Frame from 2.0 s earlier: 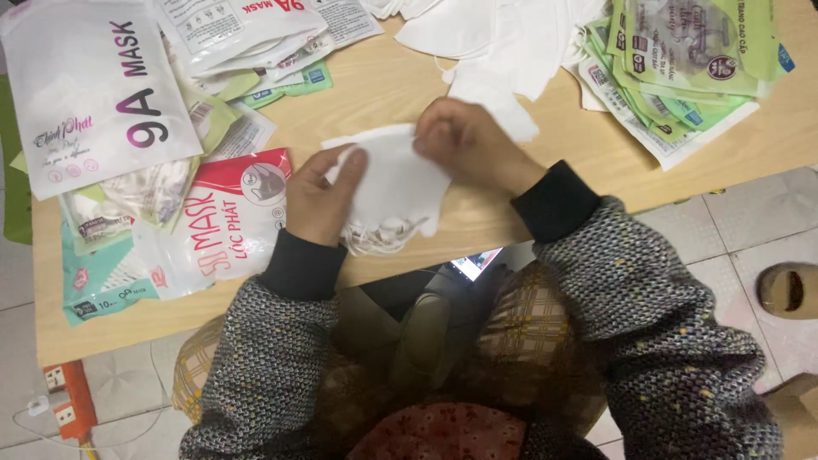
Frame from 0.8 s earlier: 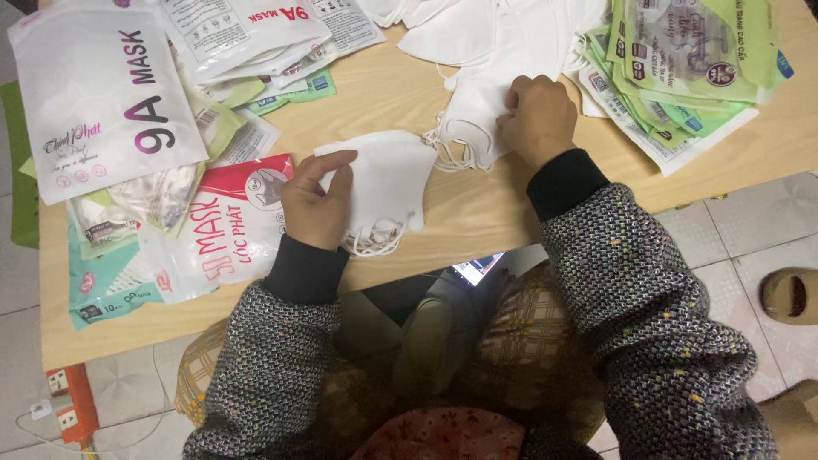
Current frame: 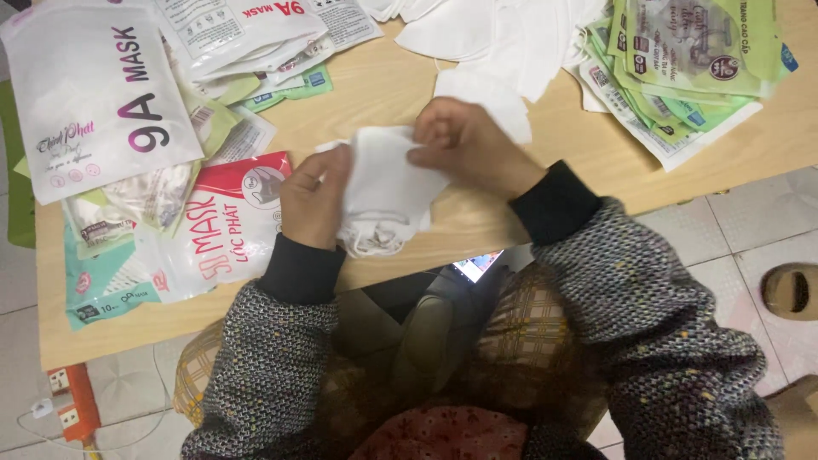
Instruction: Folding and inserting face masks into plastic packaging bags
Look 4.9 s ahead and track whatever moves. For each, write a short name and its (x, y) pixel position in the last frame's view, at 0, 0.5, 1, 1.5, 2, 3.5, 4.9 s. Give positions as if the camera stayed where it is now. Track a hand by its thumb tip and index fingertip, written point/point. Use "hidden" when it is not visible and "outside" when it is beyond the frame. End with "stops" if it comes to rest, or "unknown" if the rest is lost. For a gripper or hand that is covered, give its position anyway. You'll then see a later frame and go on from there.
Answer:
stack of white face masks: (377, 202) (371, 184) (375, 187) (377, 199) (374, 183) (377, 188) (374, 180)
white folded face mask: (486, 102) (473, 107) (478, 108) (393, 153) (376, 171) hidden hidden
white folded face mask: hidden hidden hidden hidden (486, 103) (377, 161) (363, 166)
left hand: (343, 149)/(348, 151) (337, 163)/(327, 140) (339, 168)/(330, 133) (324, 141)/(348, 157) (342, 166)/(306, 120) (321, 151)/(333, 154) (332, 151)/(336, 158)
right hand: (405, 161)/(409, 140) (498, 95)/(505, 89) (518, 101)/(522, 102) (445, 117)/(448, 117) (492, 123)/(522, 103) (433, 141)/(434, 127) (473, 75)/(473, 68)

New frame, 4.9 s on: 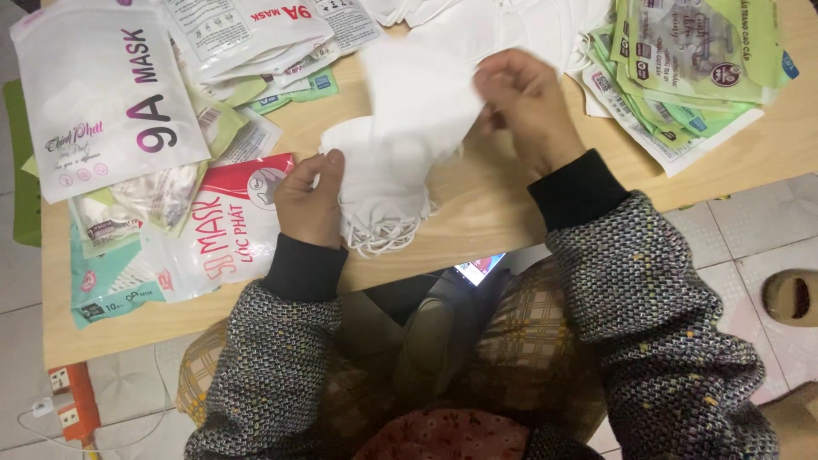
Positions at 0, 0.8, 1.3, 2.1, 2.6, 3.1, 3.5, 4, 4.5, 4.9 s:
stack of white face masks: (378, 183) (410, 153) (402, 186) (395, 171) (390, 170) (390, 172) (394, 180) (391, 177) stops
left hand: (337, 153)/(342, 160) (360, 181)/(368, 147) (405, 204)/(376, 146) (391, 184)/(370, 156) (389, 182)/(372, 160) (382, 183)/(367, 166) (383, 182)/(370, 169) (389, 182)/(374, 167) (384, 185)/(364, 164) (384, 178)/(370, 165)
right hand: (477, 80)/(478, 73) (428, 189)/(422, 146) (411, 185)/(408, 140) (401, 183)/(409, 108) (391, 182)/(400, 98) (389, 172)/(391, 112) (397, 177)/(396, 121) (395, 183)/(401, 151) (395, 166)/(402, 143) (390, 167)/(400, 142)

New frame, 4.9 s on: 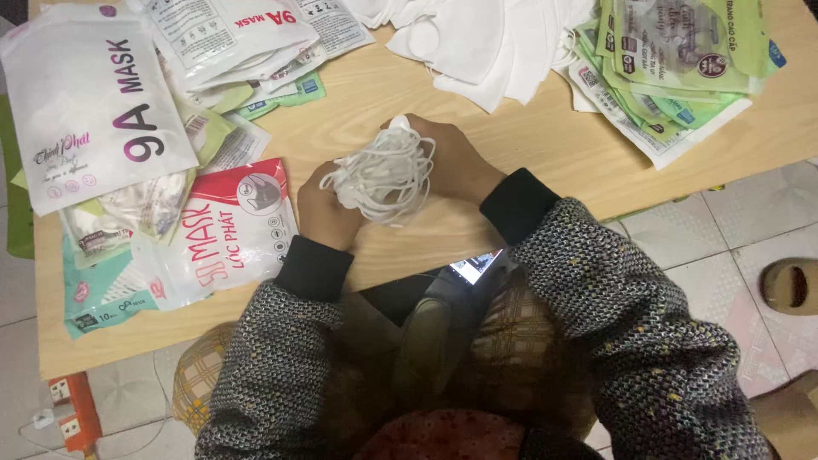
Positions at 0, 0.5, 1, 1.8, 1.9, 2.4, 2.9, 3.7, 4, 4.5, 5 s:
stack of white face masks: (382, 172) (368, 155) (382, 186) (376, 185) (380, 166) (409, 153) (403, 161) stops
left hand: (375, 179)/(360, 166) (383, 178)/(362, 156) (392, 189)/(343, 132) (342, 140)/(348, 145) (347, 120)/(359, 123) (378, 114)/(386, 120) (376, 112)/(402, 124) (377, 113)/(401, 119) (381, 103)/(411, 111) (375, 121)/(397, 121) (390, 93)/(420, 102)
right hand: (379, 167)/(389, 142) (387, 165)/(384, 134) (389, 195)/(376, 170) (434, 138)/(428, 123) (426, 147)/(418, 131) (445, 135)/(436, 118) (440, 135)/(430, 125) (425, 163)/(424, 136) (425, 152)/(427, 105) (428, 162)/(425, 137) (436, 152)/(427, 127)

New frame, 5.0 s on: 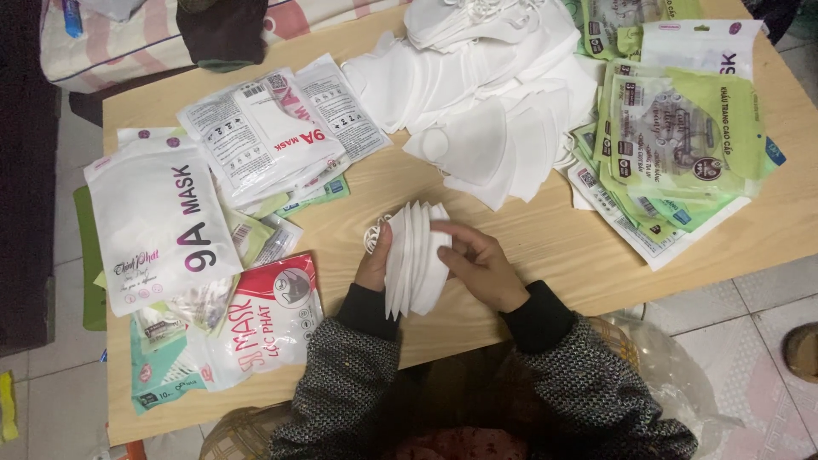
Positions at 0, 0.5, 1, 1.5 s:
left hand: (402, 214)/(430, 209) (390, 222)/(408, 217) stops
right hand: (444, 251)/(437, 227) (438, 250)/(440, 203) (449, 239)/(450, 203) (437, 253)/(435, 218)

